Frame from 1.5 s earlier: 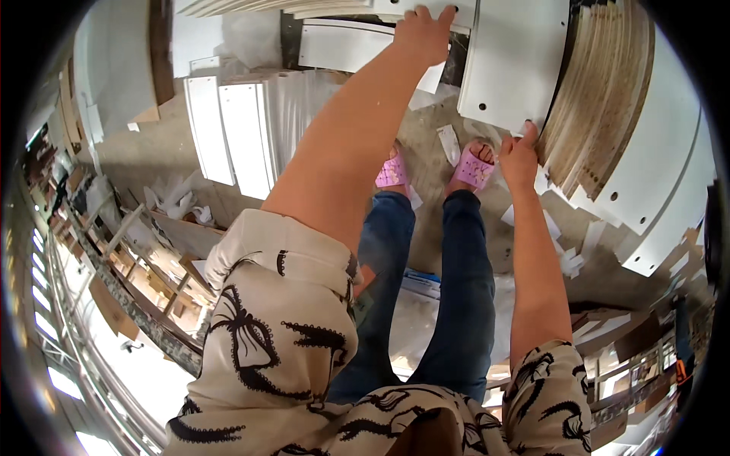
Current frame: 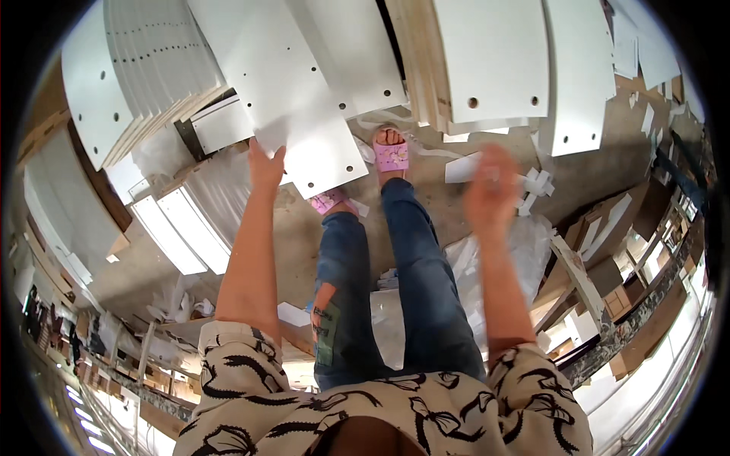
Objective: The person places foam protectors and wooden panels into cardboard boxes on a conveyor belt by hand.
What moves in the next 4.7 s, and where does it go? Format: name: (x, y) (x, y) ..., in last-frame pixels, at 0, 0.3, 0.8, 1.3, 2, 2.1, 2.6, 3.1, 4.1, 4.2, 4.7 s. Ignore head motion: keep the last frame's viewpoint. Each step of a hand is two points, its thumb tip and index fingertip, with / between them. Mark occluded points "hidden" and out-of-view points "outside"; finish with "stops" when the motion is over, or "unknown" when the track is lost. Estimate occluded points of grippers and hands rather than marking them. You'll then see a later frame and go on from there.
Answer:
long white drilled panel: (277, 82) (280, 48) (280, 48) (280, 48) (280, 48) (280, 48) (280, 48) (280, 48) (281, 52) (277, 54) (271, 42)
medium white four-hole panel: (493, 51) (493, 51) (484, 48) (412, 114) (244, 146) (242, 154) (242, 154) (242, 154) (288, 102) (282, 100) (278, 97)
narrow white four-hole panel: (578, 74) (588, 64) (569, 107) outside hidden hidden hidden hidden hidden hidden hidden
small white grooved panel: (194, 230) (194, 230) (194, 230) (194, 230) (194, 230) (194, 230) (217, 221) (263, 198) (298, 95) (297, 98) (304, 115)
small white drawer panel: (163, 236) (163, 236) (163, 236) (163, 236) (163, 236) (163, 236) (175, 222) (250, 178) (287, 89) stops
left hand: (289, 138)/(264, 129) (472, 85)/(405, 57) (445, 88)/(415, 92) (355, 182)/(340, 162) (252, 226)/(210, 228) (251, 234)/(210, 231) (204, 228)/(171, 228) (321, 200)/(264, 181) (329, 148)/(331, 157) (328, 141)/(328, 152) (310, 145)/(311, 157)
right hand: (481, 157)/(493, 142) (588, 120)/(615, 123) (582, 168)/(569, 183) (475, 177)/(472, 168) (277, 171)/(278, 157) (241, 209)/(252, 192) (245, 198)/(253, 191) (304, 160)/(314, 157) (326, 74)/(364, 59) (326, 73)/(360, 61) (334, 87)/(350, 79)

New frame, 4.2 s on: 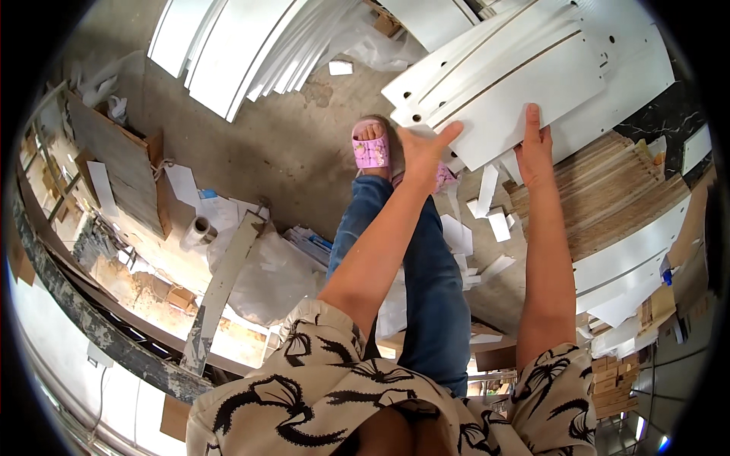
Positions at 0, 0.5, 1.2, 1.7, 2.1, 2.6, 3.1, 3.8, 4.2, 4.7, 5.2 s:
long white drilled panel: (519, 28) (535, 24) (508, 39) (463, 69) (446, 120) (367, 368) outside outside (298, 437) (311, 429) (317, 433)
wide long white drilled panel: (616, 97) (616, 97) (616, 97) (544, 125) (547, 159) hidden hidden outside outside (318, 452) outside
medium white four-hole panel: (490, 60) (496, 56) (462, 68) (416, 86) (346, 167) (336, 423) outside (303, 454) (299, 441) (310, 434) (321, 435)
small white grooved panel: (525, 99) (515, 118) (464, 127) (386, 154) (332, 248) (381, 438) (348, 450) (316, 438) (324, 427) stops
small white drawer panel: (505, 62) (514, 71) (466, 82) (416, 100) (359, 184) (354, 437) outside (306, 448) (311, 434) (316, 430) (322, 428)
left hand: (461, 127)/(423, 115) (447, 109)/(406, 99) (385, 133)/(358, 111) (315, 157)/(312, 147) (266, 241)/(256, 213) outside/(301, 427) outside outside/(334, 447) (340, 447)/(348, 435) (341, 445)/(358, 433) (355, 454)/(361, 446)
right hand: (536, 106)/(532, 114) (528, 121)/(521, 117) (470, 153)/(473, 153) (590, 40)/(602, 53) (639, 98)/(634, 95) unknown

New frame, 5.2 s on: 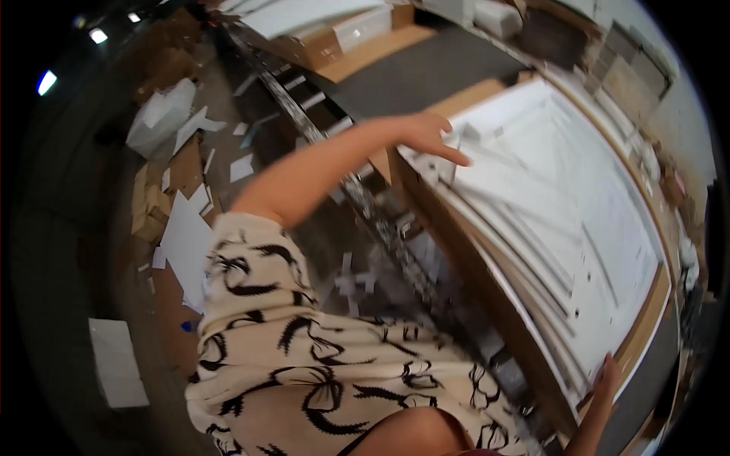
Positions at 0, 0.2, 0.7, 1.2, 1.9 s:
long white drilled panel: (508, 285) (508, 278) (508, 268) (500, 260) (492, 259)
wide long white drilled panel: (498, 296) (502, 289) (505, 272) (497, 264) (483, 269)
medium white four-hole panel: (513, 251) (510, 229) (510, 222) (510, 215) (497, 212)
narrow white four-hole panel: hidden (502, 245) (501, 243) (500, 235) (489, 234)
small white grooved panel: (519, 188) (527, 168) (535, 165) (534, 159) (534, 141)
small white drawer panel: (519, 222) (533, 215) (539, 212) (538, 205) (512, 181)
left hand: (456, 167)/(448, 136) (421, 176)/(443, 140) (420, 189)/(438, 153) (419, 174)/(424, 147) (402, 175)/(400, 160)
right hand: (612, 354)/(604, 355) (612, 348)/(603, 350) (609, 357)/(599, 362) (604, 358)/(596, 365) (587, 359)/(586, 366)

